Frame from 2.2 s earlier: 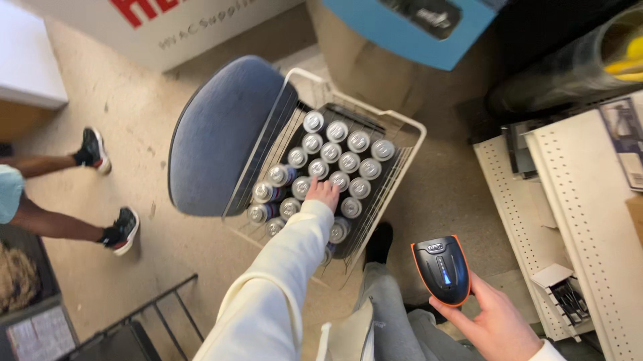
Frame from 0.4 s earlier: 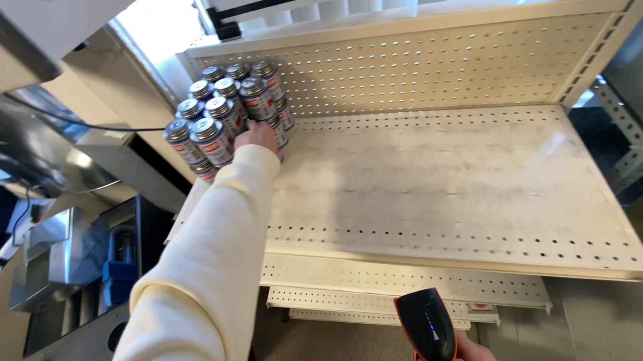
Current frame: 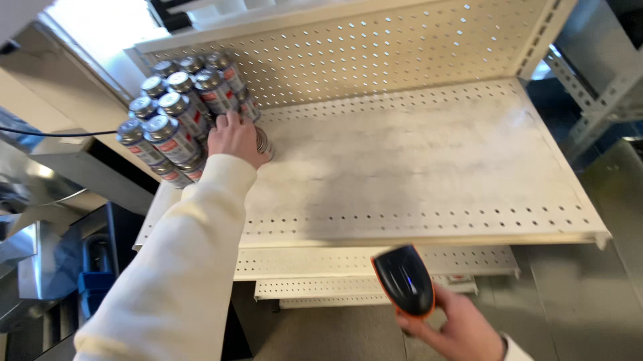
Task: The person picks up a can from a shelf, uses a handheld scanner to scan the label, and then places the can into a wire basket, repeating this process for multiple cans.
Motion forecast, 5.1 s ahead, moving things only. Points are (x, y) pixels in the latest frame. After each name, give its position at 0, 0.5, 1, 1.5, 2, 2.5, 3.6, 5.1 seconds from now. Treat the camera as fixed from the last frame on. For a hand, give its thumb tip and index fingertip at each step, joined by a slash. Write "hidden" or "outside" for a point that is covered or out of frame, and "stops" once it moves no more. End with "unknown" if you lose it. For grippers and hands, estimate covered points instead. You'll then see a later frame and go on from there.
black and orange barcode scanner: (404, 282) (398, 240) (438, 247) (422, 272) (410, 268) (400, 269) (277, 326) outside
small metal can with red and blue label: (261, 143) (356, 169) (369, 170) (363, 192) (357, 195) (355, 194) outside outside
left hand: (262, 160)/(246, 133) (357, 173)/(332, 157) (362, 171)/(347, 152) (356, 194)/(347, 178) (351, 200)/(341, 180) (350, 199)/(338, 176) outside outside
right hand: (401, 319)/(405, 303) (387, 278)/(394, 268) (433, 277)/(429, 276) (420, 309)/(419, 316) (406, 304)/(417, 318) (394, 303)/(402, 313) (283, 353)/(293, 360) outside

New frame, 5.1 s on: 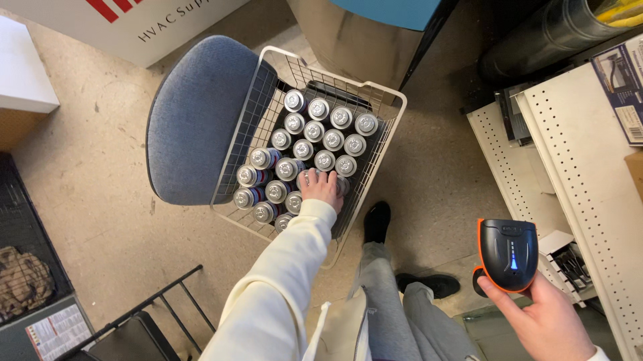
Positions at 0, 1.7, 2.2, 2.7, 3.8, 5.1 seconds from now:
black and orange barcode scanner: (507, 254) hidden hidden outside hidden hidden

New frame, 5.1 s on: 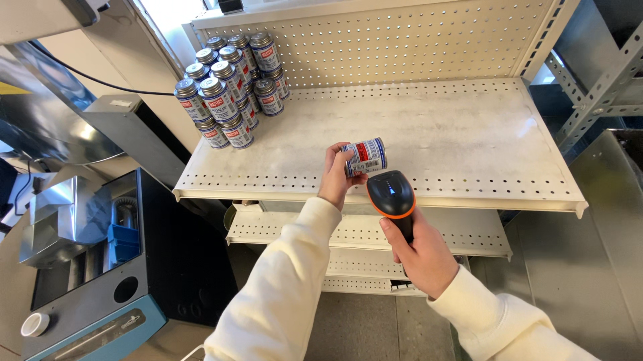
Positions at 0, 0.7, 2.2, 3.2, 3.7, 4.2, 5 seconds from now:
black and orange barcode scanner: (391, 198) (391, 202) (228, 333) (247, 336) (274, 315) (335, 286) (401, 136)
small metal can with red and blue label: (364, 156) (356, 156) outside outside outside hidden hidden
left hand: (350, 151)/(348, 145) (342, 154)/(342, 147) outside outside outside outside/(210, 353) (279, 102)/(273, 79)
right hand: (385, 221)/(391, 232) (385, 229)/(388, 237) (233, 354)/(238, 340) (250, 356)/(255, 345) (275, 337)/(276, 317) (334, 309)/(338, 295) (396, 163)/(390, 155)

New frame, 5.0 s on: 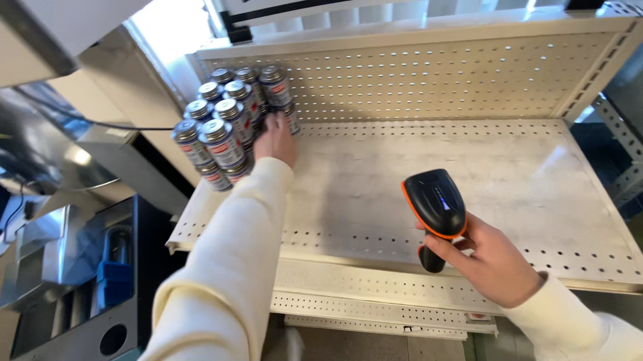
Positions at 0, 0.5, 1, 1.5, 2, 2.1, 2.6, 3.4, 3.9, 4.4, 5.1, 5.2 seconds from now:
black and orange barcode scanner: (435, 206) (451, 212) (445, 261) (431, 286) (437, 294) (435, 297) (441, 301) (434, 293) (361, 295) (249, 342) outside outside
small metal can with red and blue label: (273, 124) (285, 132) (362, 202) (379, 228) (390, 229) (392, 231) (390, 223) (387, 222) (309, 248) outside outside outside
left hand: (286, 142)/(281, 117) (284, 142)/(279, 123) (364, 200)/(354, 192) (378, 231)/(367, 212) (383, 219)/(377, 209) (386, 221)/(378, 209) (385, 219)/(378, 204) (384, 217)/(377, 204) (300, 245)/(296, 234) outside outside outside
right hand: (430, 241)/(420, 225) (446, 246)/(438, 234) (436, 301)/(428, 284) (415, 322)/(421, 316) (428, 326)/(425, 330) (428, 328)/(427, 338) (434, 332)/(435, 345) (427, 324)/(430, 337) (360, 327)/(369, 339) outside outside outside

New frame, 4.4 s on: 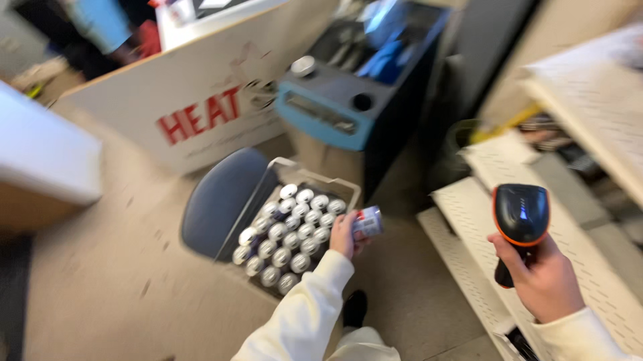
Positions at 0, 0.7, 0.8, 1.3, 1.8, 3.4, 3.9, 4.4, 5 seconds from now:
black and orange barcode scanner: (519, 218) (414, 236) (414, 237) (408, 246) (404, 248) hidden outside outside outside
small metal can with red and blue label: (365, 224) (286, 210) (292, 212) (293, 221) hidden hidden hidden hidden hidden
left hand: (355, 210)/(357, 214) (290, 216)/(279, 202) (296, 220)/(287, 204) (291, 228)/(292, 219) (298, 230)/(297, 208) outside outside outside outside
right hand: (497, 243)/(494, 239) (400, 257)/(408, 253) (398, 260)/(406, 253) (391, 264)/(407, 242) (392, 264)/(402, 253) unknown

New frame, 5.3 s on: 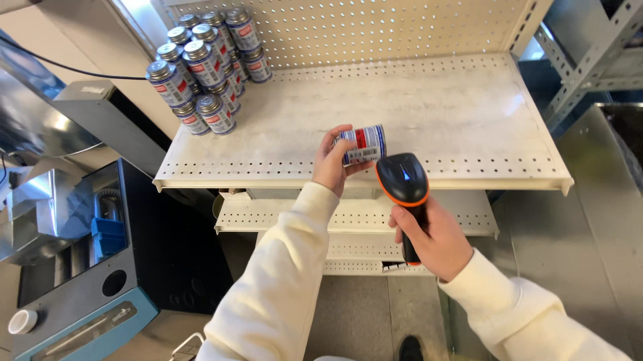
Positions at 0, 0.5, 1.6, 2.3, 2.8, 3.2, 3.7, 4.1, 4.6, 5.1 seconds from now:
black and orange barcode scanner: (403, 183) (393, 186) (390, 177) (346, 182) (246, 240) (229, 297) (242, 325) (245, 344) (252, 331) (275, 284)
small metal can with red and blue label: (362, 144) (358, 146) (363, 132) (289, 176) outside outside outside outside hidden hidden
left hand: (354, 142)/(350, 128) (352, 145)/(346, 128) (355, 133)/(352, 118) (278, 181)/(276, 167) outside outside outside outside outside (213, 324)/(209, 307)
right hand: (394, 208)/(394, 221) (389, 211)/(391, 224) (385, 201)/(387, 211) (346, 207)/(351, 216) (252, 268)/(254, 267) (237, 321)/(240, 306) (248, 347)/(251, 332) outside/(250, 352) (256, 355)/(257, 341) (276, 309)/(277, 291)

